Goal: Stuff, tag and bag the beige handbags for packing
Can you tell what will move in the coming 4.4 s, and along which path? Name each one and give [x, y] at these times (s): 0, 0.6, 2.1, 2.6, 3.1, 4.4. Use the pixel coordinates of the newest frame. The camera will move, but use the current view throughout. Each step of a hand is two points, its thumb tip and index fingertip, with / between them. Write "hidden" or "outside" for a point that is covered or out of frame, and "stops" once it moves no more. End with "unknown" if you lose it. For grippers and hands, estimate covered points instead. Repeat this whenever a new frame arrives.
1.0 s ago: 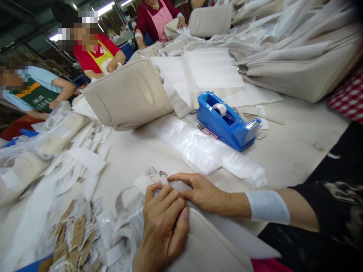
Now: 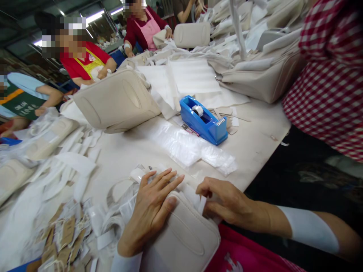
beige handbag with white band: [179, 238] [176, 238] outside [153, 267] [170, 245] [119, 264]
right hand: [206, 204]/[201, 202] [196, 201]/[188, 199] [131, 238]/[121, 194] [142, 228]/[127, 204] [156, 206]/[145, 188] outside/[118, 269]

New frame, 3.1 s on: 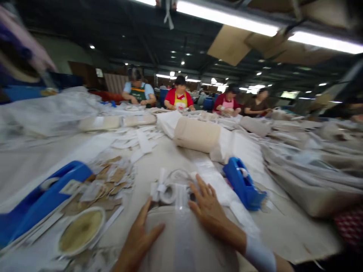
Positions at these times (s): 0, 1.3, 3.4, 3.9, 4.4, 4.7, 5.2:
beige handbag with white band: [184, 238] [162, 212] [170, 228] [162, 232] [167, 236] [170, 239] [160, 238]
white foam strip: hidden hidden [111, 129] [122, 261] [141, 263] [128, 259] [132, 239]
right hand: [190, 202]/[189, 186] [138, 213]/[147, 219] [144, 206]/[154, 214] [152, 202]/[156, 212] [146, 206]/[153, 216] [142, 210]/[151, 218] [140, 214]/[148, 220]

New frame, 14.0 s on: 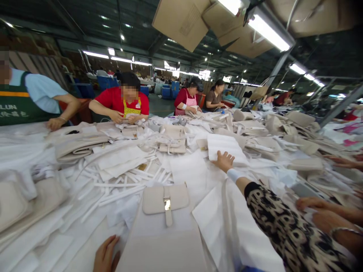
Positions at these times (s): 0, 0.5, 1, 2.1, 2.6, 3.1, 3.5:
beige handbag with gold clasp: hidden [168, 233] [169, 238] outside hidden hidden hidden
right hand: [214, 161]/[219, 155] [205, 212]/[199, 205] [165, 194]/[167, 190] [168, 267]/[163, 252] unknown

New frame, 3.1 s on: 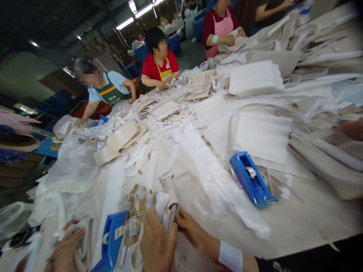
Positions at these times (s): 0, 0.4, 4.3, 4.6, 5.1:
beige handbag with gold clasp: [167, 212] [153, 230] hidden hidden [161, 223]
left hand: [171, 219]/[157, 208] [133, 227]/[119, 226] unknown
right hand: [174, 220]/[168, 205] [186, 194]/[181, 185] [206, 171]/[198, 164] [201, 170]/[193, 164] [174, 212]/[171, 200]

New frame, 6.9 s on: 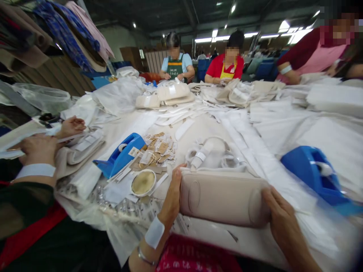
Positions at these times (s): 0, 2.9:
left hand: [178, 172]/[185, 167] [194, 133]/[192, 130]

